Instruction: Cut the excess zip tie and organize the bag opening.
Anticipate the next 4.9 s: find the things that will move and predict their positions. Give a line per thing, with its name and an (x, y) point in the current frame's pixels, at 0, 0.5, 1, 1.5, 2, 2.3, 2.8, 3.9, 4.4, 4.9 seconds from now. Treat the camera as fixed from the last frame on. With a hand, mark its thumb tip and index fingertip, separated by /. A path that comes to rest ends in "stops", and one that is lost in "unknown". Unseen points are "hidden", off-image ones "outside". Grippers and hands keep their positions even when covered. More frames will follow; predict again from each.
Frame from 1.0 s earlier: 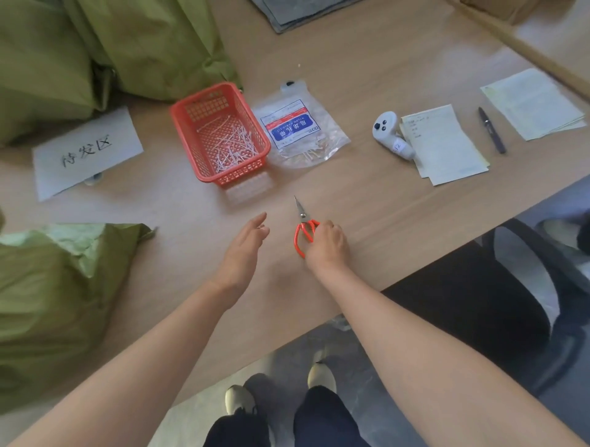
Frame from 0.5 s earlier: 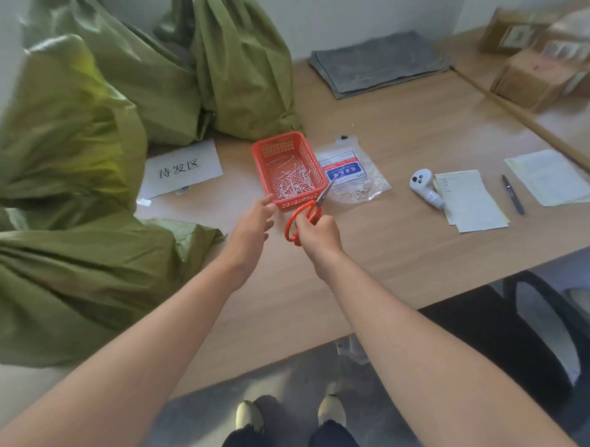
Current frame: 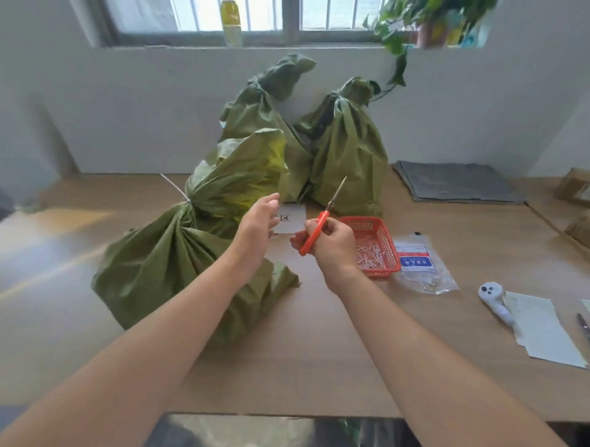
red-handled scissors: (324, 217) (228, 187) (227, 200) (216, 211) (212, 207) (209, 205) (205, 200) (207, 201) (226, 193) (292, 216)
white zip tie tail: (174, 187) (177, 188) (178, 189) (177, 179) (175, 177) (173, 177) (172, 174) (174, 173) (179, 158) (252, 190)
left hand: (272, 204)/(280, 195) (157, 166)/(172, 160) (175, 177)/(175, 179) (180, 171)/(175, 167) (178, 168)/(173, 167) (177, 169)/(173, 168) (175, 166)/(171, 165) (177, 164)/(172, 163) (183, 159)/(179, 157) (254, 185)/(254, 186)
right hand: (311, 225)/(306, 231) (212, 184)/(215, 196) (215, 198)/(221, 210) (209, 215)/(219, 213) (205, 211)/(215, 209) (204, 208)/(214, 208) (198, 202)/(209, 204) (208, 204)/(213, 209) (216, 199)/(219, 207) (280, 221)/(280, 230)

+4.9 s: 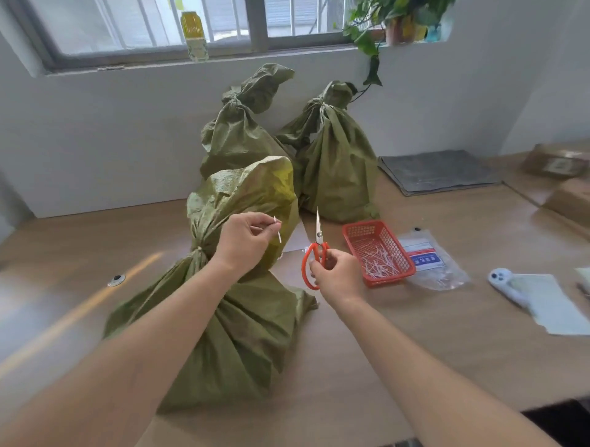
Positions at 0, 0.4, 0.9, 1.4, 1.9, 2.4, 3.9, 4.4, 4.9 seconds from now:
red-handled scissors: (319, 247) (396, 263) (426, 284) (436, 325) (441, 330) (452, 331) (452, 331) (452, 331) hidden
green woven sack: (221, 295) (221, 295) (221, 295) (221, 295) (221, 295) (221, 295) (221, 295) (186, 305) (125, 252)
white zip tie tail: (277, 229) (362, 249) (393, 253) hidden hidden hidden hidden hidden hidden
left hand: (280, 224)/(280, 225) (360, 246)/(360, 246) (390, 255)/(385, 254) (389, 251)/(386, 254) (393, 263)/(391, 267) (407, 253)/(397, 261) (170, 241)/(174, 249) (154, 290)/(170, 262) (65, 224)/(84, 203)
right hand: (312, 257)/(314, 267) (397, 277)/(401, 284) (432, 294)/(437, 293) (443, 328)/(445, 325) (448, 335)/(451, 329) (449, 284)/(440, 296) (200, 280)/(229, 258) (149, 292)/(175, 247) (93, 221)/(99, 175)

